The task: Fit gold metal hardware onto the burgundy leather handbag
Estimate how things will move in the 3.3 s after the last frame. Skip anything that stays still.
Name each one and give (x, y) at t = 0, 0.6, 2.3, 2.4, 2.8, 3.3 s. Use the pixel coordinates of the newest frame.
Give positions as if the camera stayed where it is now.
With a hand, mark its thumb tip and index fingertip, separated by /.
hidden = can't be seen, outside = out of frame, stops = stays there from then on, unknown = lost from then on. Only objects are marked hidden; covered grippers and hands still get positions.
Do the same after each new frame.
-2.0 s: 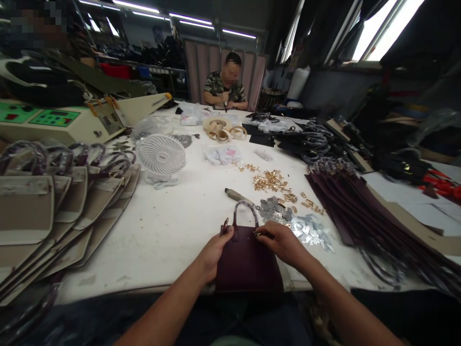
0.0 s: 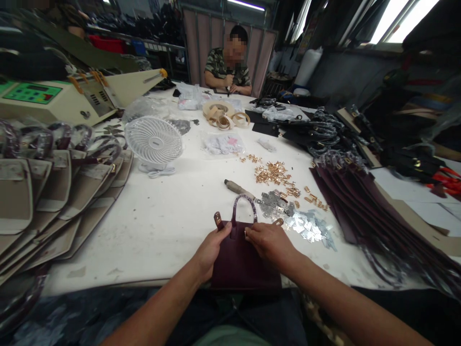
burgundy leather handbag panel with handle: (244, 258) (242, 263) (234, 267) (231, 268) (228, 271) (231, 273)
small gold metal strap loop: (246, 232) hidden (230, 248) (230, 247) (230, 240) (226, 240)
left hand: (233, 226)/(242, 227) (233, 226)/(241, 227) (220, 223)/(236, 231) (218, 224)/(232, 231) stops
right hand: (249, 237)/(247, 240) (246, 240)/(246, 241) (235, 250)/(236, 245) (231, 248)/(233, 243) (231, 247)/(229, 234) (226, 247)/(224, 239)

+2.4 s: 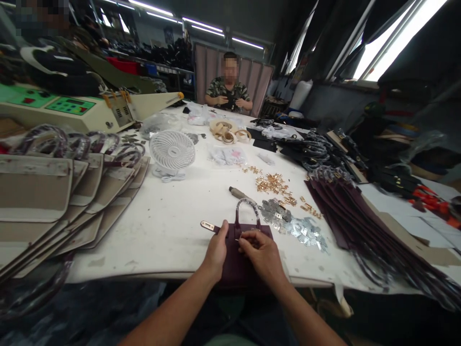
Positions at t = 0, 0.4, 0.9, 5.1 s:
right hand: (240, 240)/(240, 238) (238, 241)/(236, 230) (233, 241)/(232, 235) (239, 186)/(238, 192)

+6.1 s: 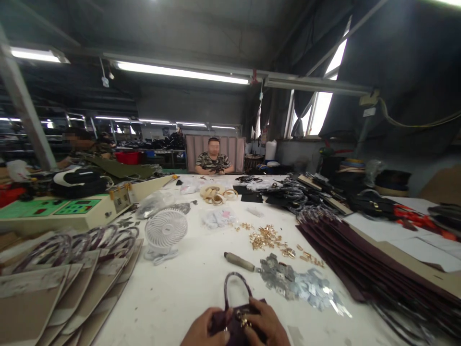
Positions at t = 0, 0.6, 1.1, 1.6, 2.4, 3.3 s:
burgundy leather handbag panel with handle: (235, 329) (256, 323) (256, 318) (250, 324) outside outside
small gold metal strap loop: (243, 320) hidden hidden hidden (274, 305) (269, 308)
left hand: (230, 337)/(228, 319) (253, 318)/(259, 312) (271, 320)/(270, 311) (280, 299)/(274, 288) (266, 328)/(255, 305) (265, 318)/(260, 314)

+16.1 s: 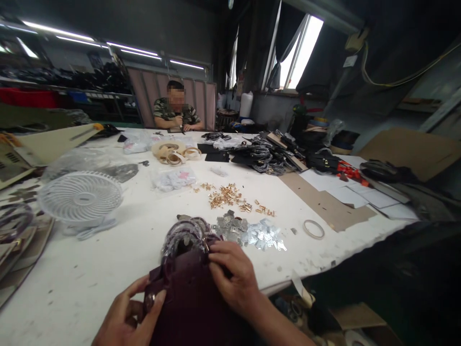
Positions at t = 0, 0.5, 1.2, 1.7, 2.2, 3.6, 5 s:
stack of burgundy handbag panels: (196, 303) (195, 327) outside outside outside (198, 309) outside
small gold metal strap loop: hidden (270, 215) (174, 321) (162, 329) (164, 328) (165, 302) hidden
right hand: (216, 261)/(209, 256) (272, 218)/(273, 219) (182, 318)/(190, 309) (161, 342)/(163, 327) (165, 339)/(161, 336) (269, 212)/(268, 211) (218, 294)/(215, 290)

